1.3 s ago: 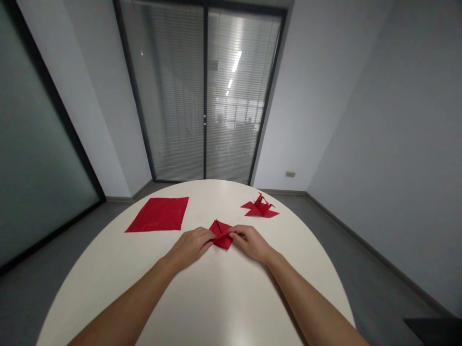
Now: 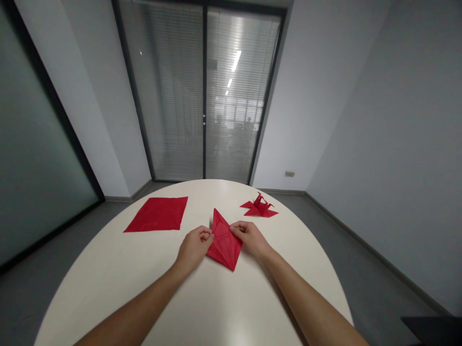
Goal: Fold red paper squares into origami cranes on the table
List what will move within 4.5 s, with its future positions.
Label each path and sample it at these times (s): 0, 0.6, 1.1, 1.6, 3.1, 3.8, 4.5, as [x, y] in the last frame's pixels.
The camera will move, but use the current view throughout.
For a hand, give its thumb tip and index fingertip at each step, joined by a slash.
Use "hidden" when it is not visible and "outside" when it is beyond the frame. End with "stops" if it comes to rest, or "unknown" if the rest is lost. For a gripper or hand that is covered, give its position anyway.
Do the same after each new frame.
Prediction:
left hand: [213, 235]/[213, 236] [208, 247]/[223, 239] [216, 250]/[220, 236] [213, 247]/[221, 239] [215, 240]/[218, 232] [213, 240]/[217, 238] [219, 244]/[221, 240]
right hand: [229, 227]/[228, 232] [230, 230]/[227, 229] [229, 252]/[223, 234] [232, 258]/[224, 240] [233, 245]/[223, 239] [238, 247]/[231, 246] unknown

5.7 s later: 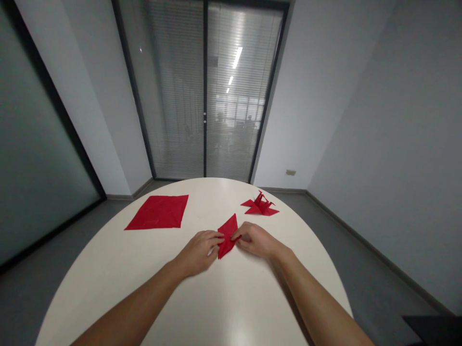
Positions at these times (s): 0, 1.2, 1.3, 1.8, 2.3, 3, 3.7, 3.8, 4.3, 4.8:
left hand: [218, 248]/[227, 242] [223, 250]/[236, 241] [224, 250]/[235, 242] [222, 255]/[233, 241] [222, 250]/[231, 242] [220, 245]/[227, 245] [220, 239]/[223, 230] [219, 239]/[223, 232] [213, 244]/[221, 237] [215, 233]/[218, 235]
right hand: [242, 242]/[229, 242] [235, 233]/[240, 238] [235, 233]/[240, 237] [237, 229]/[237, 229] [233, 246]/[229, 229] [232, 240]/[229, 229] [240, 245]/[233, 234] [243, 245]/[232, 235] [241, 239]/[237, 239] [233, 233]/[235, 234]

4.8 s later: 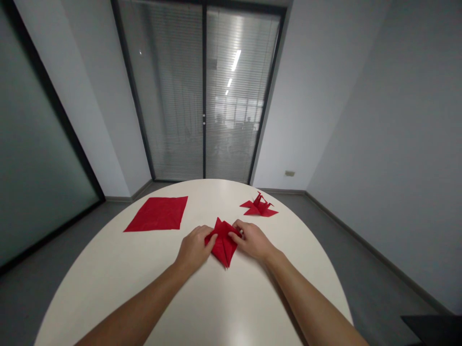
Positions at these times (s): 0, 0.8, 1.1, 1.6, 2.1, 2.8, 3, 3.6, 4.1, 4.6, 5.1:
partly folded red origami paper: [224, 241] [224, 238] [225, 240] [224, 240] [225, 240] [227, 243] [228, 244] [226, 241] [222, 241] [221, 245] [219, 250]
right hand: [232, 234]/[233, 235] [233, 236]/[228, 227] [237, 235]/[231, 232] [232, 233]/[231, 231] [231, 229]/[233, 233] [234, 224]/[235, 234] [231, 224]/[236, 234] [241, 221]/[235, 221] [232, 234]/[225, 230] [226, 240]/[228, 241] [225, 238]/[227, 241]

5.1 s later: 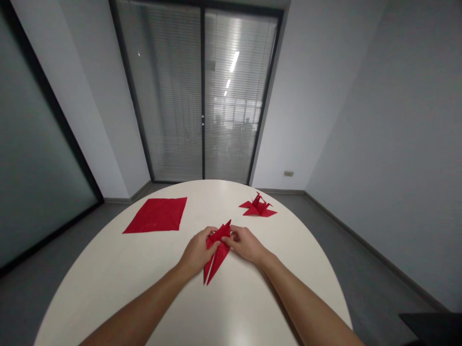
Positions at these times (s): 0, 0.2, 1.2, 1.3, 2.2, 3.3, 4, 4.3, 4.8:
partly folded red origami paper: [217, 250] [218, 250] [219, 254] [219, 254] [219, 256] [219, 257] [221, 256] stops
left hand: [217, 241]/[220, 233] [217, 242]/[221, 235] [218, 245]/[222, 242] [218, 245]/[222, 242] [219, 239]/[221, 245] [222, 244]/[224, 242] [219, 239]/[217, 243] [219, 241]/[217, 247] [221, 240]/[223, 239]
right hand: [223, 239]/[225, 241] [225, 234]/[225, 234] [228, 227]/[230, 230] [229, 225]/[230, 230] [233, 234]/[230, 231] [226, 233]/[229, 232] [228, 231]/[223, 226] [230, 230]/[225, 227] [226, 228]/[221, 226]

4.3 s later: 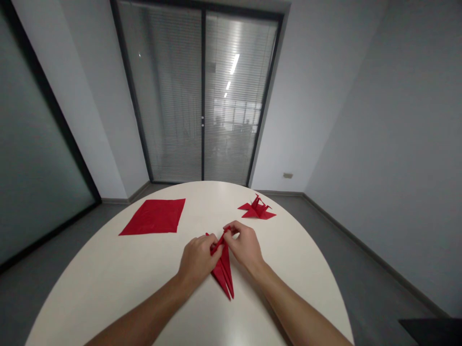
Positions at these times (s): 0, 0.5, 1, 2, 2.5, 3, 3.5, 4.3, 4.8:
partly folded red origami paper: [222, 261] [220, 258] [220, 261] [226, 245] [222, 239] [220, 239] stops
left hand: [217, 244]/[215, 250] [219, 244]/[221, 242] [221, 247]/[224, 246] [225, 262]/[232, 247] [218, 257]/[225, 240] [212, 248]/[221, 242] [205, 244]/[215, 241] [214, 248]/[217, 247] [212, 246]/[215, 246]
right hand: [229, 234]/[223, 230] [224, 231]/[220, 229] [223, 233]/[222, 235] [235, 230]/[232, 220] [224, 249]/[220, 232] [221, 250]/[218, 233] [223, 249]/[218, 232] [221, 253]/[215, 240] [223, 247]/[221, 243]

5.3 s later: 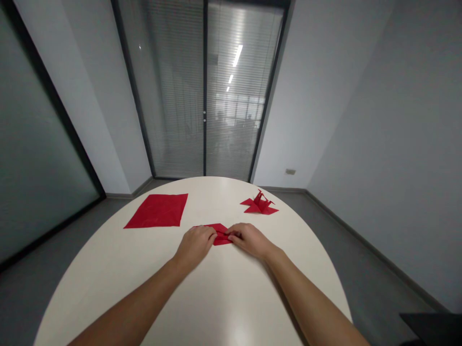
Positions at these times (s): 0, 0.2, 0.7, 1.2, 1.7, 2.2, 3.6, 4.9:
left hand: [214, 234]/[216, 238] [213, 234]/[215, 238] [211, 239]/[217, 242] [217, 239]/[219, 235] [216, 240]/[222, 234] [216, 244]/[225, 239] [215, 247]/[222, 245] [217, 254]/[228, 242]

